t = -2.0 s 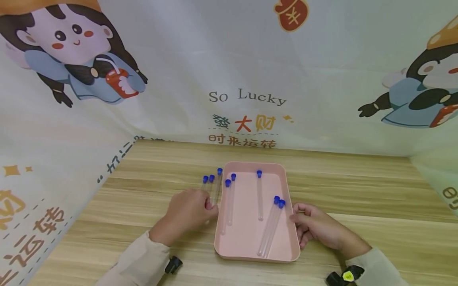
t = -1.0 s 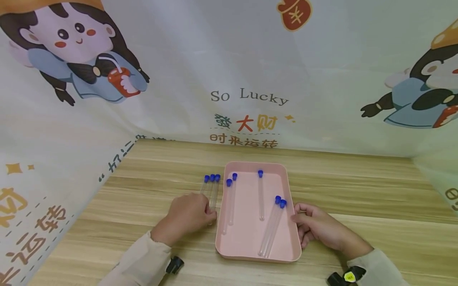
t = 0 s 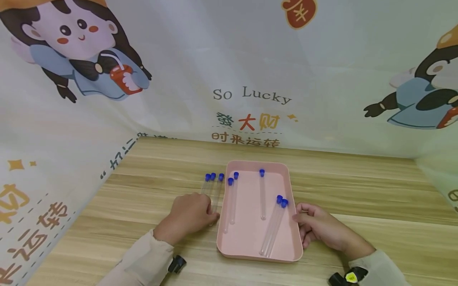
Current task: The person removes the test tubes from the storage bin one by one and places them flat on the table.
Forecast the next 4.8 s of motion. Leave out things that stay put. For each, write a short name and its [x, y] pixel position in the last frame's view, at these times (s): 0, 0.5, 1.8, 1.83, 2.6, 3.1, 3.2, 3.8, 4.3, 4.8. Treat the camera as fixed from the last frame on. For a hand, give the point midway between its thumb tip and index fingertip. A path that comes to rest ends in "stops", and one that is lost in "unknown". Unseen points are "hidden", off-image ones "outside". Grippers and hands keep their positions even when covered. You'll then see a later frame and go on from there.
left hand: [209, 211] [208, 207] [226, 198] [227, 198] [237, 200] [240, 202] [242, 202] [247, 204] [252, 207] [252, 206]

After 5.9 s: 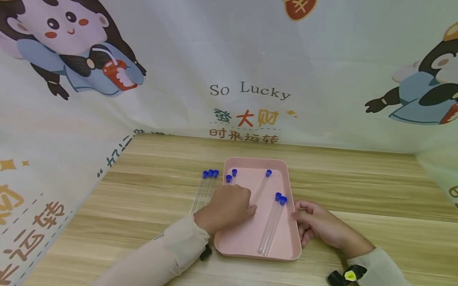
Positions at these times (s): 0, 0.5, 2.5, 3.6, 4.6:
clear test tube with blue cap: [259, 193] [255, 190] [233, 185] [227, 189] [217, 185]
left hand: [242, 202] [238, 200] [219, 200] [213, 204] [206, 200]

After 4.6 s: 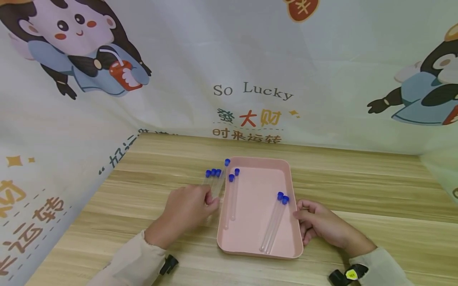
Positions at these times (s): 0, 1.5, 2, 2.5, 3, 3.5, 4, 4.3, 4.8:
clear test tube with blue cap: [220, 184] [219, 193] [219, 194] [224, 178] stops
left hand: [209, 198] [209, 206] [208, 208] [209, 209] [207, 201] [219, 192] [225, 191] [225, 192] [227, 197]

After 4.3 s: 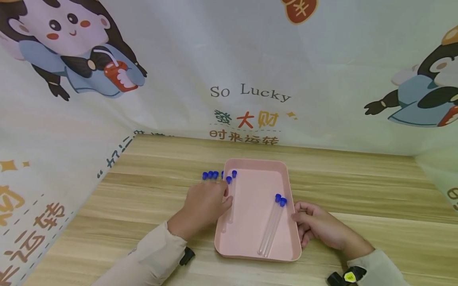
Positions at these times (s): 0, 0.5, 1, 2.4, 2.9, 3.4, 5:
left hand: [223, 194] [224, 199] [223, 203] [222, 203] [222, 204] [223, 206] [223, 211]

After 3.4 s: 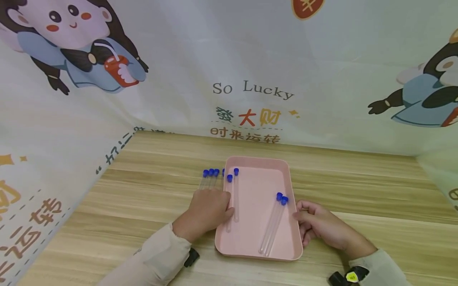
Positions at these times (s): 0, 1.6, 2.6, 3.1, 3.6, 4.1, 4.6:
clear test tube with blue cap: [229, 203] [233, 203] [234, 201] [235, 196] [233, 190] [228, 182] [219, 180]
left hand: [224, 204] [224, 210] [224, 208] [224, 206] [222, 200] [218, 194] [211, 191]

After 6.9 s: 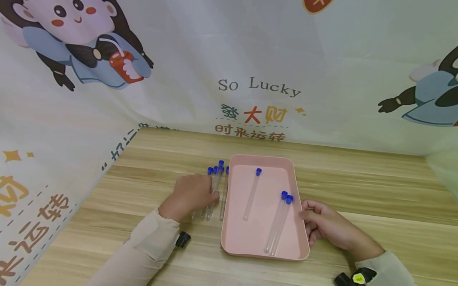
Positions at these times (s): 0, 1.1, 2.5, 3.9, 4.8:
left hand: [206, 192] [206, 190] [213, 186] [241, 201] [242, 203]

